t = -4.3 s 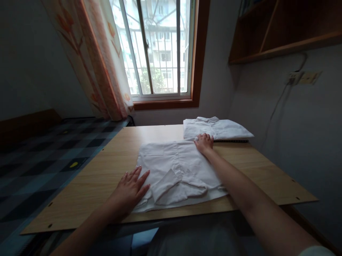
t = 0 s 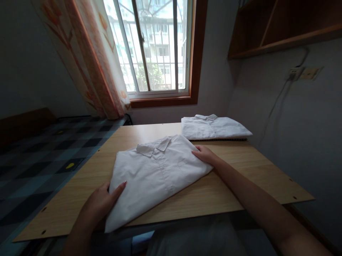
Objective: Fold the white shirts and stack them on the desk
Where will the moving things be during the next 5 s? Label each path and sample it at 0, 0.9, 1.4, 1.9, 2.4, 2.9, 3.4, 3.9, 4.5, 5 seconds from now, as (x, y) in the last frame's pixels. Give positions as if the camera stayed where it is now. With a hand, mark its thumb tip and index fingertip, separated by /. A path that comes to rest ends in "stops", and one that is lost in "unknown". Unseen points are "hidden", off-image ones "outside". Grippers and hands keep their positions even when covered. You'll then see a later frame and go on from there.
white collared shirt: (158, 174) (209, 102) (212, 127) stops
left hand: (124, 182)/(117, 188) (180, 105)/(178, 103) (188, 130)/(183, 128) (187, 132)/(184, 127) (194, 134)/(194, 130) (194, 135)/(189, 129) (196, 136)/(191, 130) (165, 133)/(162, 124) (171, 154)/(169, 147) unknown
right hand: (193, 152)/(191, 153) (240, 98)/(240, 99) (240, 129)/(241, 127) (240, 129)/(238, 128) (207, 128)/(207, 125) (207, 131)/(208, 126) (216, 132)/(216, 129) (197, 131)/(196, 122) (176, 157)/(176, 150) (176, 157)/(176, 150)

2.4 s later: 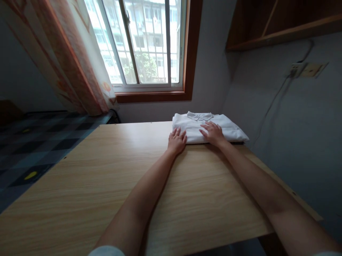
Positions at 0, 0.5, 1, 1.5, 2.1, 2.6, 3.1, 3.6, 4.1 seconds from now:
left hand: (186, 137)/(186, 131) (186, 137)/(181, 131) (188, 140)/(183, 132) (150, 138)/(147, 126) (158, 163)/(156, 153) unknown
right hand: (201, 130)/(201, 126) (200, 133)/(202, 127) (211, 134)/(211, 130) (188, 135)/(187, 124) (163, 166)/(164, 156) (164, 166)/(164, 156) unknown

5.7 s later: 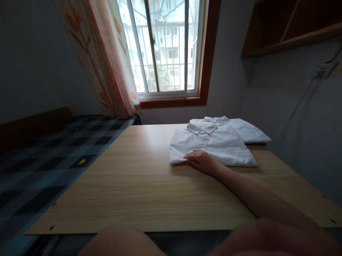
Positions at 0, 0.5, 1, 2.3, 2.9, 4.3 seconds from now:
white collared shirt: (210, 145) (210, 146) hidden (194, 175) stops

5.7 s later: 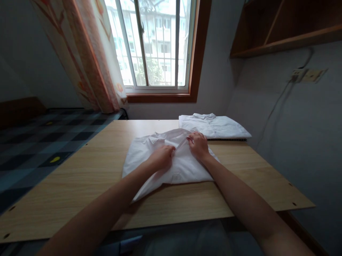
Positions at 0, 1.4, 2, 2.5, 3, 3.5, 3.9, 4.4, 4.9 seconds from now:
white collared shirt: (172, 160) (172, 160) (172, 159) (171, 160) (170, 157) (169, 156) (169, 156) (170, 149) (171, 151)
left hand: (170, 153)/(176, 152) (174, 156)/(173, 158) (172, 156)/(173, 159) (171, 156)/(172, 158) (164, 149)/(163, 151) (162, 151)/(166, 150) (167, 166)/(170, 167) (171, 149)/(175, 147) (173, 153)/(175, 151)
right hand: (188, 138)/(187, 139) (187, 140)/(187, 141) (187, 142)/(182, 138) (175, 156)/(173, 156) (181, 151)/(181, 156) (184, 145)/(178, 143) (171, 170)/(173, 168) (177, 141)/(177, 146) (177, 145)/(177, 149)

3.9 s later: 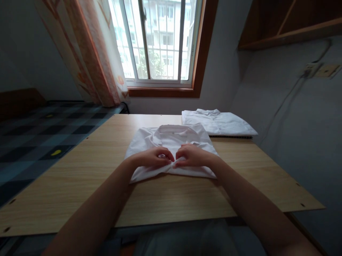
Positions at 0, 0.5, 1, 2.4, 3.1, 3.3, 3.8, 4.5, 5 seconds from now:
white collared shirt: (172, 151) (174, 145) stops
left hand: (170, 162)/(173, 163) (174, 145)/(179, 142) (176, 149)/(179, 147) (176, 149)/(177, 148) (177, 148)/(177, 146) (176, 148)/(178, 147) (174, 148)/(176, 147) (174, 148)/(173, 152) (174, 150)/(175, 152)
right hand: (174, 166)/(176, 163) (181, 136)/(180, 141) (180, 140)/(180, 145) (180, 142)/(182, 147) (179, 144)/(182, 148) (177, 146)/(180, 151) (177, 151)/(176, 148) (180, 144)/(179, 151) (179, 148)/(175, 150)

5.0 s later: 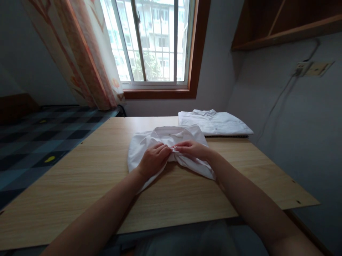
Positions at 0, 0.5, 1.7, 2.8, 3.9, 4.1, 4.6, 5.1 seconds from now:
white collared shirt: (170, 149) (171, 149) (166, 151) (168, 151) (169, 139) (165, 134) (174, 138) (174, 136)
left hand: (170, 153)/(171, 155) (171, 153)/(172, 154) (171, 145)/(174, 139) (171, 147)/(170, 147) (153, 131)/(152, 134) (142, 125)/(141, 127) (160, 151)/(153, 132) (146, 140)/(148, 129)
right hand: (175, 150)/(171, 152) (176, 152)/(172, 151) (178, 133)/(178, 138) (173, 148)/(173, 147) (190, 127)/(188, 126) (197, 122)/(196, 121) (196, 127)/(196, 129) (201, 121)/(203, 118)

